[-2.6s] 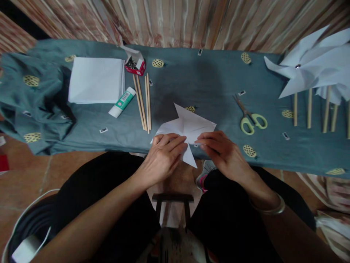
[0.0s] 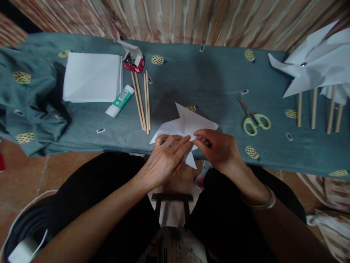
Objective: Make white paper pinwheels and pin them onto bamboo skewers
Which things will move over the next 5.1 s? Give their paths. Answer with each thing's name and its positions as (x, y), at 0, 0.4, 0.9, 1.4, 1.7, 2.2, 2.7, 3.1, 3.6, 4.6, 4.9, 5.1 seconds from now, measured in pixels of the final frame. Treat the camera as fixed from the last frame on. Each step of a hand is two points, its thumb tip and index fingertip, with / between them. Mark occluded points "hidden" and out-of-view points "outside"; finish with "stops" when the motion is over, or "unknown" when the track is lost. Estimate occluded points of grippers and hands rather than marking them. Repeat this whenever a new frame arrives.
left hand: (183, 155)/(194, 143) (185, 148)/(192, 139) (187, 144)/(192, 138) (181, 147)/(190, 137) (176, 145)/(179, 139) (176, 148)/(180, 144) (179, 152)/(183, 148) (180, 153)/(184, 148) (184, 155)/(190, 148) (183, 154)/(192, 141) (185, 150)/(192, 140) (183, 146)/(190, 140)
right hand: (195, 139)/(191, 138) (194, 140)/(193, 138) (195, 143)/(193, 142) (197, 144)/(194, 140) (197, 144)/(192, 137) (193, 145)/(185, 140) (195, 145)/(185, 138) (198, 145)/(191, 135) (196, 141)/(192, 133) (196, 138)/(193, 131) (196, 139)/(192, 134) (205, 134)/(201, 127)

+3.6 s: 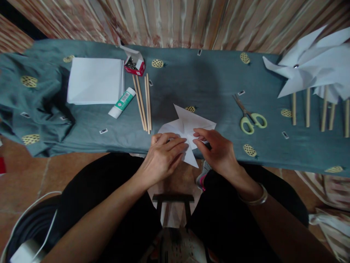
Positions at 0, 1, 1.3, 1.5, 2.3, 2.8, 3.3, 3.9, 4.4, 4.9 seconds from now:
left hand: (184, 154)/(190, 146) (184, 152)/(192, 140) (185, 148)/(192, 139) (183, 145)/(190, 139) (181, 145)/(189, 140) (182, 145)/(189, 139) (184, 145)/(189, 141) (184, 146)/(190, 140) (185, 148)/(190, 143) (186, 148)/(191, 142)
right hand: (196, 140)/(192, 133) (196, 137)/(192, 130) (196, 138)/(192, 133) (204, 133)/(200, 127) (211, 113)/(204, 111) (204, 121)/(205, 113) (197, 125)/(199, 109) (194, 130)/(188, 130) (190, 134)/(185, 136) (190, 134)/(185, 135)

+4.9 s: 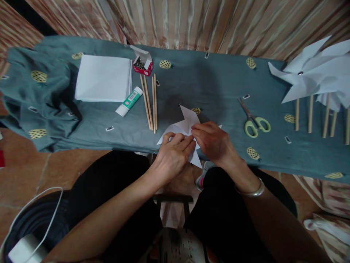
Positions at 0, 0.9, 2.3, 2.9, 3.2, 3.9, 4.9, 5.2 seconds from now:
white paper pinwheel without a stick: (189, 134) (189, 134) (190, 133) (191, 134) (191, 134) (190, 133) (193, 131) (203, 122)
left hand: (191, 149)/(196, 143) (192, 149)/(196, 143) (188, 149)/(195, 143) (188, 143)/(194, 139) (190, 143)/(194, 138) (192, 144)/(192, 142) (185, 136)/(188, 122) (177, 127)/(176, 125)
right hand: (195, 135)/(189, 136) (196, 134)/(191, 135) (196, 134)/(190, 135) (205, 130)/(197, 128) (212, 128)/(204, 125) (205, 116)/(200, 112) (198, 124)/(195, 116) (210, 117)/(208, 107)

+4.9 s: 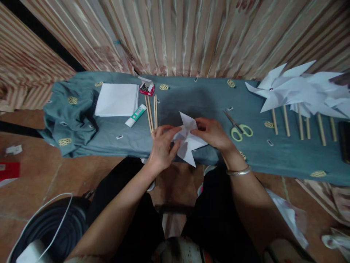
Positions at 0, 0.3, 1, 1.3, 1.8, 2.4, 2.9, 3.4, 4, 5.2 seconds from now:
white paper pinwheel without a stick: (187, 137) (194, 130) (198, 123) (193, 124) (189, 128) (190, 128) (188, 126) (186, 125) (186, 125) (193, 128)
left hand: (180, 140)/(181, 130) (173, 133)/(173, 132) (182, 129)/(174, 122) (193, 130)/(192, 130) (190, 132)/(186, 124) (192, 131)/(187, 119) (189, 127)/(184, 120) (190, 127)/(184, 121) (190, 126)/(184, 120) (197, 135)/(192, 130)
right hand: (191, 132)/(189, 125) (200, 126)/(199, 118) (207, 119)/(206, 113) (202, 121)/(200, 115) (197, 126)/(195, 120) (196, 127)/(195, 120) (204, 122)/(207, 115) (193, 133)/(194, 136) (192, 133)/(194, 136) (200, 125)/(202, 121)

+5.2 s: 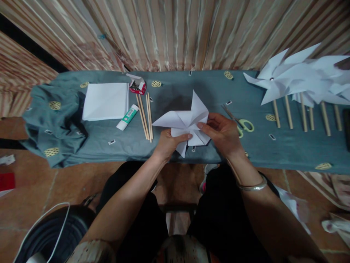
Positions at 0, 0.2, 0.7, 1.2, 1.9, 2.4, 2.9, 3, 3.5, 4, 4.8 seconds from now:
white paper pinwheel without a stick: (189, 128) (188, 127) (191, 129) (191, 128) (192, 129) (192, 130) (191, 129) (190, 128) (189, 129) (183, 134) (172, 135)
left hand: (194, 135)/(189, 130) (193, 134)/(188, 129) (193, 136)/(188, 131) (193, 134)/(189, 131) (193, 133)/(189, 131) (193, 134)/(189, 128) (191, 133)/(186, 127) (190, 131)/(184, 125) (189, 130)/(185, 125) (184, 137)/(182, 131) (173, 138)/(171, 131)
right hand: (197, 125)/(199, 119) (198, 125)/(198, 123) (200, 129)/(198, 126) (201, 128)/(199, 128) (202, 129)/(198, 128) (202, 130)/(197, 129) (200, 131)/(196, 130) (201, 129)/(197, 128) (193, 136)/(197, 114) (182, 138)/(186, 126) (173, 136)/(176, 122)

